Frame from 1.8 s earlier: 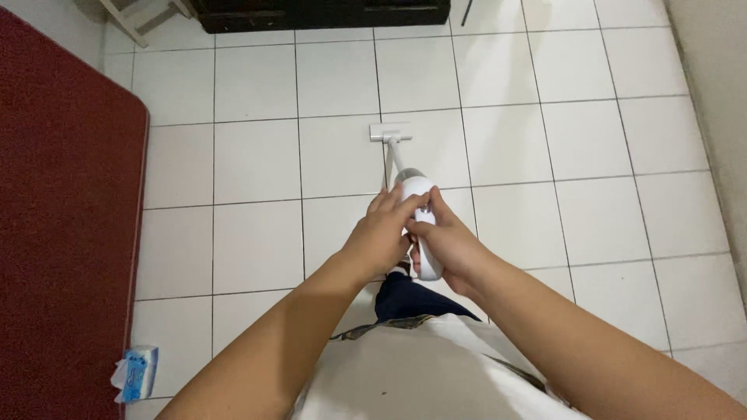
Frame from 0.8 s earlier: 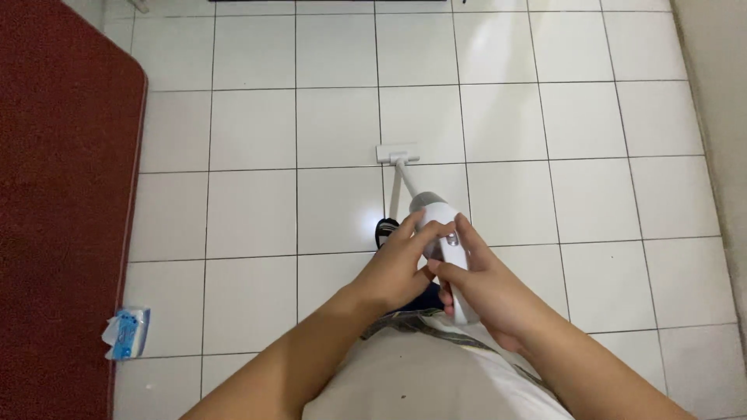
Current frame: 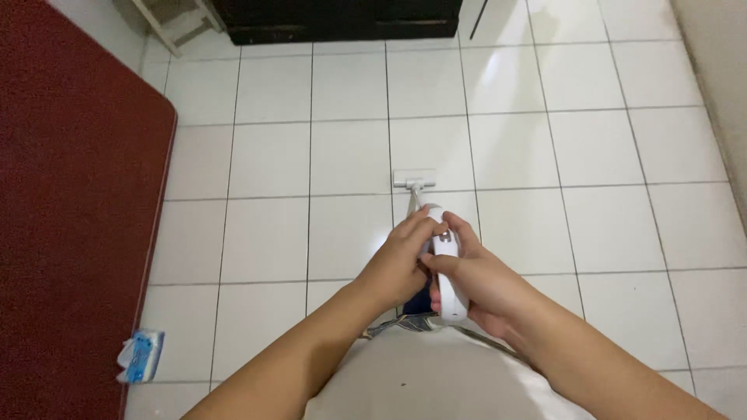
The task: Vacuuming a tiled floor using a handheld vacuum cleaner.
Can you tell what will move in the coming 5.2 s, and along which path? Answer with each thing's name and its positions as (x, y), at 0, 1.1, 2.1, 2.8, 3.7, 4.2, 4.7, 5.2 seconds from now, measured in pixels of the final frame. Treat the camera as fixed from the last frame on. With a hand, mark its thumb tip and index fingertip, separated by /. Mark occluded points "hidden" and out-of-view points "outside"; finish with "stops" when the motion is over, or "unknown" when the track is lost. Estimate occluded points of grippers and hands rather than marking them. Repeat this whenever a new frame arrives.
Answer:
white stick vacuum cleaner: (434, 218) (434, 210) (444, 214) (440, 188) (432, 235) (434, 200) (461, 174) (485, 202)
left hand: (423, 267)/(441, 226) (431, 264)/(446, 222) (434, 250)/(451, 218) (444, 251)/(449, 199) (429, 267)/(437, 227) (431, 243)/(443, 212) (451, 225)/(464, 190) (484, 258)/(496, 218)
right hand: (423, 256)/(442, 215) (434, 246)/(449, 210) (436, 243)/(448, 211) (438, 227)/(448, 191) (422, 262)/(439, 227) (428, 242)/(446, 203) (459, 217)/(467, 180) (493, 245)/(506, 214)

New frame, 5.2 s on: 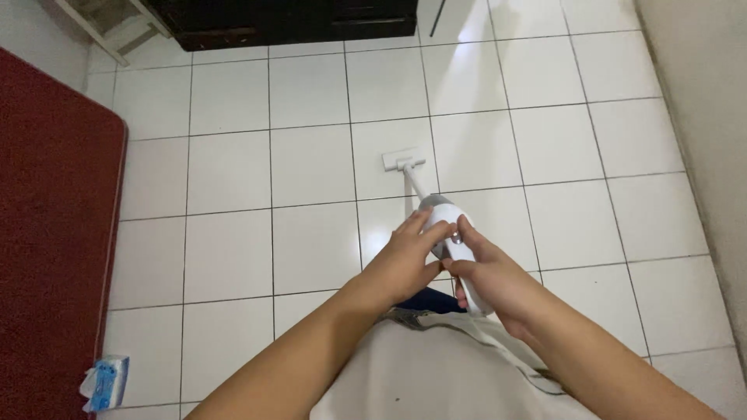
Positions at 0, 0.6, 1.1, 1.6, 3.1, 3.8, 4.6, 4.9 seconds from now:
white stick vacuum cleaner: (440, 211) (437, 247) (444, 206) (443, 170) (440, 151) (424, 144) (423, 129) (422, 143)
left hand: (441, 268)/(452, 226) (440, 294)/(451, 259) (433, 257)/(446, 222) (436, 230)/(444, 189) (434, 209)/(447, 159) (425, 201)/(431, 158) (416, 187)/(428, 137) (420, 207)/(424, 155)
right hand: (445, 258)/(462, 222) (438, 296)/(464, 267) (440, 256)/(454, 216) (438, 216)/(451, 176) (439, 195)/(451, 152) (424, 197)/(432, 148) (421, 163)/(432, 128) (420, 181)/(430, 144)

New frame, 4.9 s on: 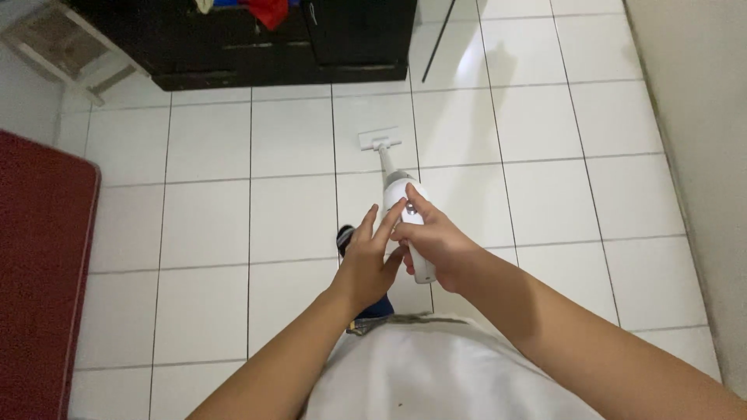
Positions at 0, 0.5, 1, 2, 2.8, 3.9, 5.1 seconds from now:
white stick vacuum cleaner: (400, 190) (388, 223) (377, 205) (358, 176) (333, 257) (342, 180) (308, 208)
left hand: (399, 255)/(402, 203) (391, 269)/(390, 226) (371, 250)/(381, 225) (362, 229)/(368, 206) (341, 294)/(338, 306) (361, 240)/(348, 215) (338, 273)/(337, 226)
right hand: (394, 234)/(410, 189) (383, 271)/(406, 213) (370, 245)/(397, 196) (366, 195)/(394, 168) (343, 276)/(378, 241) (352, 198)/(376, 174) (325, 220)/(330, 201)

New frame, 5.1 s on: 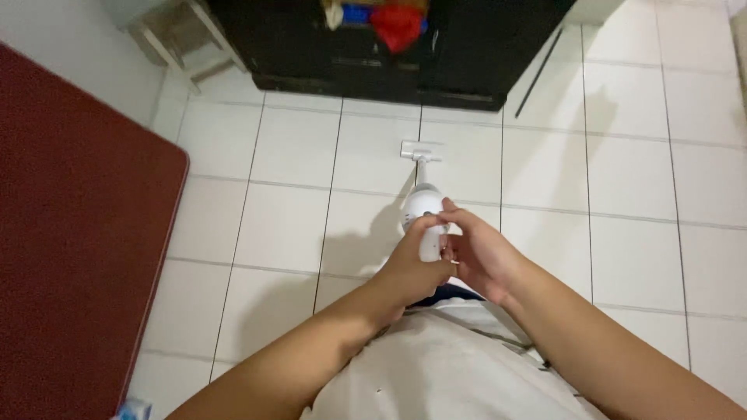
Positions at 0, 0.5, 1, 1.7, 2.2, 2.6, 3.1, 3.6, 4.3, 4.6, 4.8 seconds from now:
white stick vacuum cleaner: (424, 204) (414, 184) (411, 214) (400, 233) (409, 190) (412, 190) (402, 232) (404, 226) (404, 195) (401, 203) (394, 218)
left hand: (454, 269)/(448, 225) (432, 232)/(424, 200) (456, 249)/(444, 230) (434, 286)/(430, 278) (439, 235)/(438, 230) (438, 239)/(440, 234) (435, 289)/(438, 276) (446, 277)/(446, 270) (436, 240)/(433, 229) (429, 247)/(426, 240) (437, 254)/(430, 251)
right hand: (445, 215)/(437, 201) (453, 212)/(442, 214) (429, 193)/(406, 221) (413, 228)/(398, 264) (416, 191)/(418, 194) (416, 190)/(422, 190) (412, 225)/(409, 228) (421, 216)/(401, 249) (415, 195)/(426, 194) (408, 199)/(429, 201) (412, 208)/(388, 246)

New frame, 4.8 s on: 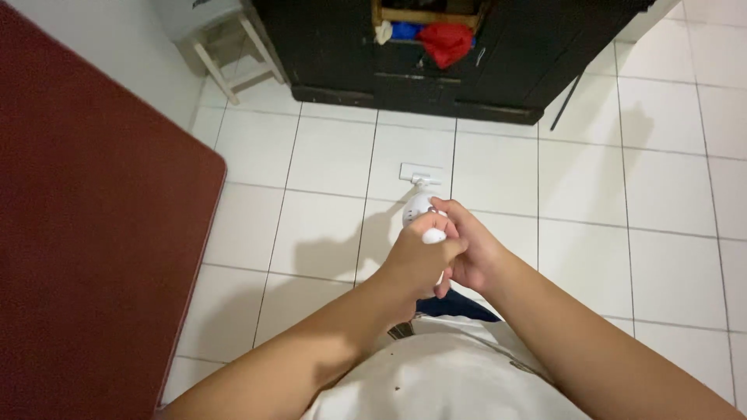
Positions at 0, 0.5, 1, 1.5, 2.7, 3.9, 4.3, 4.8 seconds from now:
white stick vacuum cleaner: (420, 208) (421, 219) (426, 184) (420, 181) (413, 190) (390, 214) (385, 218) (389, 168)
left hand: (464, 242)/(456, 240) (463, 267)/(458, 259) (454, 230)/(454, 224) (445, 229)/(447, 218) (457, 225)/(447, 224) (427, 245)/(419, 253) (435, 253)/(426, 250) (421, 207)/(421, 197)
right hand: (436, 200)/(413, 236) (440, 215)/(416, 244) (436, 187)/(428, 196) (429, 185)/(449, 188) (424, 190)/(410, 221) (397, 210)/(371, 237) (402, 210)/(385, 249) (402, 164)/(391, 199)

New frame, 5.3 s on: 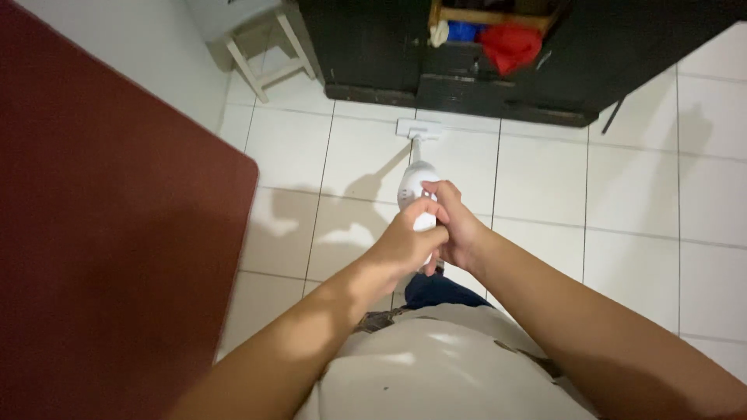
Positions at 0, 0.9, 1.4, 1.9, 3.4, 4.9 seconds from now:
white stick vacuum cleaner: (418, 182) (423, 236) (421, 178) (418, 183) (397, 177) (379, 222)
left hand: (445, 236)/(447, 224) (466, 309)/(465, 286) (450, 234)/(449, 219) (449, 237)/(446, 228) (421, 242)/(424, 218) (427, 295)/(415, 267)
right hand: (429, 182)/(408, 207) (439, 230)/(425, 237) (431, 177)/(437, 176) (425, 184)/(448, 182) (407, 178)/(407, 176) (390, 216)/(374, 230)

